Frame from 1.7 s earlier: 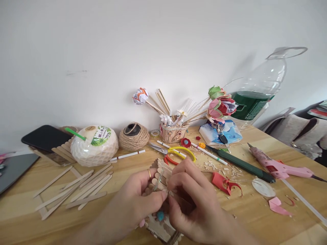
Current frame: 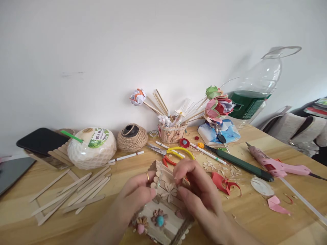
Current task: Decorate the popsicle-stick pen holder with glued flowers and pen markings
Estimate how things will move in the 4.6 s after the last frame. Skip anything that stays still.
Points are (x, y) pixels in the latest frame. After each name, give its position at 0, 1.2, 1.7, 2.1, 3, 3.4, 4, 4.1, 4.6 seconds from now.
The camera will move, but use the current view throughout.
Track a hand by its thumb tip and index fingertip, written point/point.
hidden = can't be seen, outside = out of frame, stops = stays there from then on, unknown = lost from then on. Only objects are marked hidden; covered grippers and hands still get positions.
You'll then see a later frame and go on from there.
left hand: (157, 188)/(163, 181) (160, 188)/(168, 184) (161, 188)/(165, 179) (171, 194)/(174, 191) (165, 197)/(171, 184) (173, 209)/(173, 192) (165, 209)/(172, 187) (161, 205)/(170, 185) (156, 173)/(164, 179)
right hand: (183, 187)/(179, 187) (180, 197)/(179, 190) (175, 196)/(178, 194) (172, 196)/(178, 194) (177, 203)/(177, 197) (177, 204)/(175, 199) (179, 193)/(177, 198) (179, 189)/(177, 198) (179, 177)/(181, 182)

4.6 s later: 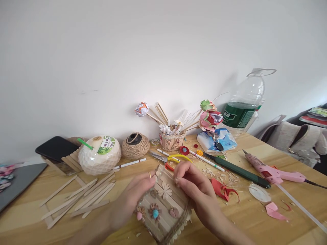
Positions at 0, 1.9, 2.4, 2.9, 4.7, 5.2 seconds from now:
popsicle-stick pen holder: (163, 204) (161, 208) (154, 190) (144, 180) (161, 176) (211, 193)
left hand: (158, 175)/(165, 182) (155, 174)/(162, 179) (147, 168)/(154, 169) (143, 165)/(141, 178) (159, 168)/(159, 172) (212, 187)/(205, 192)
right hand: (178, 178)/(179, 183) (173, 184)/(167, 191) (185, 159)/(188, 176) (155, 188)/(157, 191) unknown

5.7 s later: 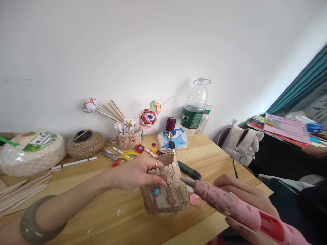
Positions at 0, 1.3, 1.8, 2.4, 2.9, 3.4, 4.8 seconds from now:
popsicle-stick pen holder: (165, 186) (170, 185) (131, 180) (87, 174) (72, 174) (66, 174) (64, 174)
pink hot glue gun: hidden (241, 216) (238, 171) (204, 159) stops
small wooden petal piece: (89, 231) (89, 231) (89, 231) (89, 231) (89, 231) (86, 225) (72, 165)
left hand: (168, 187)/(163, 187) (175, 183)/(167, 184) unknown

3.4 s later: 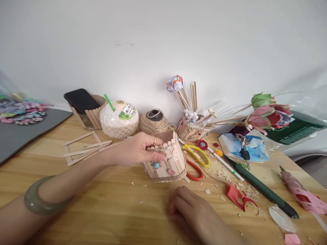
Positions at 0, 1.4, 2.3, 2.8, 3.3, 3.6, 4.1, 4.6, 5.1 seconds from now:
small wooden petal piece: (169, 214) (172, 152) (171, 157) (170, 156) (171, 155) (170, 157) (171, 157) (170, 155) (169, 154)
left hand: (167, 159)/(167, 159) (168, 159)/(166, 161) (170, 156)/(156, 164) (169, 155)/(155, 163) (169, 154)/(153, 161) stops
right hand: (176, 208)/(175, 222) (175, 156)/(171, 153) (172, 163)/(173, 161) (175, 161)/(172, 160) (179, 161)/(173, 158) (180, 165)/(173, 162) (179, 164)/(173, 160) (180, 162)/(172, 156) (178, 162)/(171, 155)

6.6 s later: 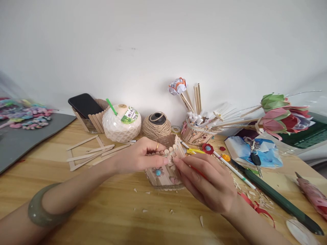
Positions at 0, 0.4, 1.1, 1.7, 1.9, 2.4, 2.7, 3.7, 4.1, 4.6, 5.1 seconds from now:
popsicle-stick pen holder: (165, 165) (166, 166) (167, 165) (165, 166) (165, 166) (164, 166) (165, 167) (164, 166) (162, 167) (166, 161) (170, 160)
left hand: (171, 162)/(160, 169) (170, 167)/(160, 172) (170, 161)/(158, 166) (166, 167)/(162, 171) (167, 167)/(163, 171) (165, 165)/(155, 168) (169, 166)/(157, 168) (158, 160)/(152, 163) (154, 148)/(162, 153) (138, 134)/(140, 132) (141, 198)/(141, 203)
right hand: (182, 169)/(174, 161) (192, 175)/(174, 166) (196, 163)/(184, 158) (183, 172)/(174, 164) (181, 171)/(173, 162) (181, 173)/(172, 165) (189, 171)/(175, 167) (173, 176)/(173, 161) (171, 202)/(169, 160) (174, 191)/(177, 155) (177, 183)/(189, 159)

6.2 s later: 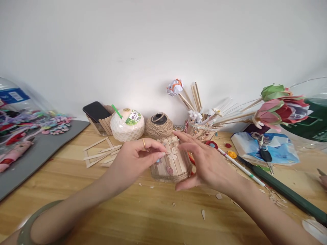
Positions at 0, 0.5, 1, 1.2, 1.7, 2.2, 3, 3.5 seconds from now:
small wooden petal piece: (166, 153) (166, 150) (170, 150) (169, 150) (168, 149) (172, 150) hidden hidden
left hand: (162, 153)/(167, 154) (165, 149)/(167, 148) (164, 152)/(170, 150) (164, 151)/(169, 150) (163, 150)/(168, 152) (164, 154)/(174, 154) (159, 154)/(169, 152) (164, 154)/(168, 152)

